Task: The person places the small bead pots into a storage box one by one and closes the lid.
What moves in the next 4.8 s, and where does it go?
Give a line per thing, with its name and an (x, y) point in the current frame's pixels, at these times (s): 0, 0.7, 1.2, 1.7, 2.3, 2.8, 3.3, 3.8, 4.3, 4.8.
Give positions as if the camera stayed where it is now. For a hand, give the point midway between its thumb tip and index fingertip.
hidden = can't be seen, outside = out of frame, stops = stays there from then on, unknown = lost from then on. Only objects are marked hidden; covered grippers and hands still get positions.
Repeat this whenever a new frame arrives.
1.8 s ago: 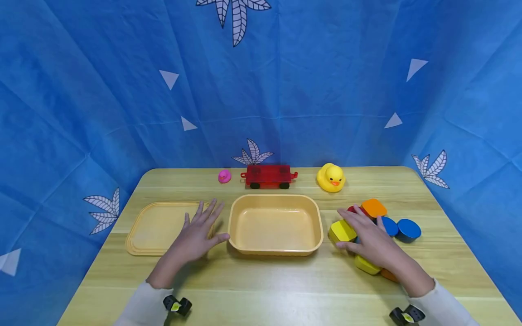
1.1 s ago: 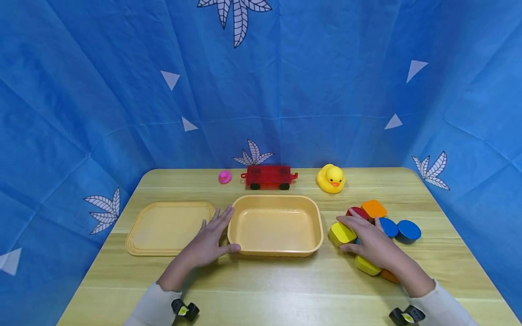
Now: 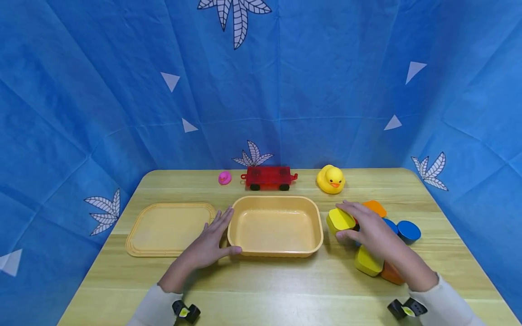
yellow square bead pot: (340, 221) (316, 209) (292, 209) (267, 214) (250, 215) (248, 217) (252, 219) (249, 215) stops
right hand: (336, 218) (313, 208) (287, 209) (265, 214) (249, 215) (248, 215) (256, 216) (256, 218) (256, 218) (264, 215)

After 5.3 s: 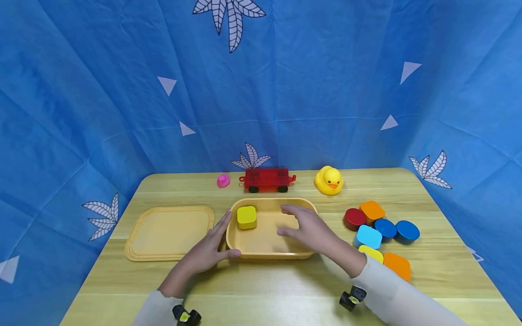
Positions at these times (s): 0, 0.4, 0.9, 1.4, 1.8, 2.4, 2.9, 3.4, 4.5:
red round bead pot: (354, 218) (354, 218) (354, 218) (354, 218) (355, 218) (354, 217) (346, 213) (330, 206) (283, 211)
right hand: (280, 217) (305, 216) (338, 212) (350, 213) (350, 214) (350, 213) (342, 207) (327, 203) (282, 208)

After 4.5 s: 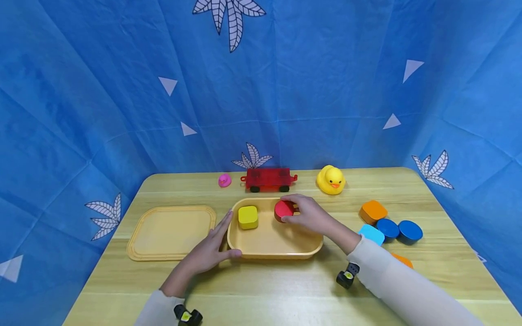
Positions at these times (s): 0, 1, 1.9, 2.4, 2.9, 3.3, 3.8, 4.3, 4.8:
red round bead pot: (284, 211) (266, 218) stops
right hand: (283, 208) (264, 215) (274, 212) (286, 213) (299, 215) (317, 218) (348, 228) (375, 239) (387, 251)

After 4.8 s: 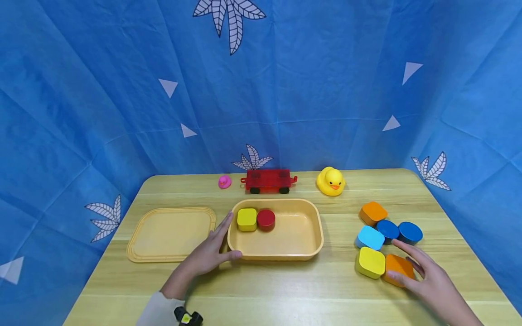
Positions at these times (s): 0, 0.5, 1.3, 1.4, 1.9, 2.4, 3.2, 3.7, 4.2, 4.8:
orange square bead pot: (398, 270) (399, 270) (404, 264) (404, 261) (397, 248) (369, 238) (309, 222) (292, 214) (284, 217) (283, 219)
right hand: (387, 252) (391, 260) (399, 258) (399, 256) (392, 244) (365, 234) (307, 219) (291, 212) (284, 216) (282, 217)

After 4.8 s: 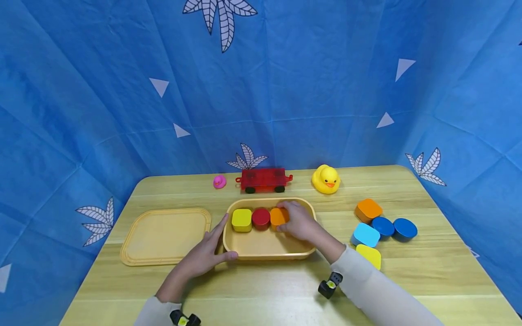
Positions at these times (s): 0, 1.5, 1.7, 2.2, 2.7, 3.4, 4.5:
yellow square bead pot: (369, 257) (369, 257) (369, 257) (369, 257) (366, 263) (366, 263) (359, 253)
right hand: (278, 217) (322, 222) (335, 226) (359, 241) (367, 257) (369, 260) (359, 247)

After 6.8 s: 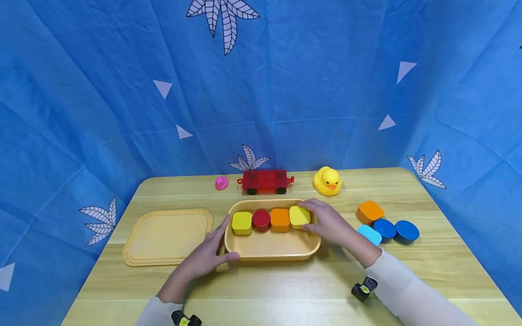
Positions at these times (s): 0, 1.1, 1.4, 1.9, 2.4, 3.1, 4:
light blue square bead pot: (370, 235) (370, 235) (370, 235) (370, 235) (367, 238) (366, 241) (357, 236)
right hand: (301, 214) (302, 215) (313, 213) (348, 220) (363, 234) (363, 238) (355, 231)

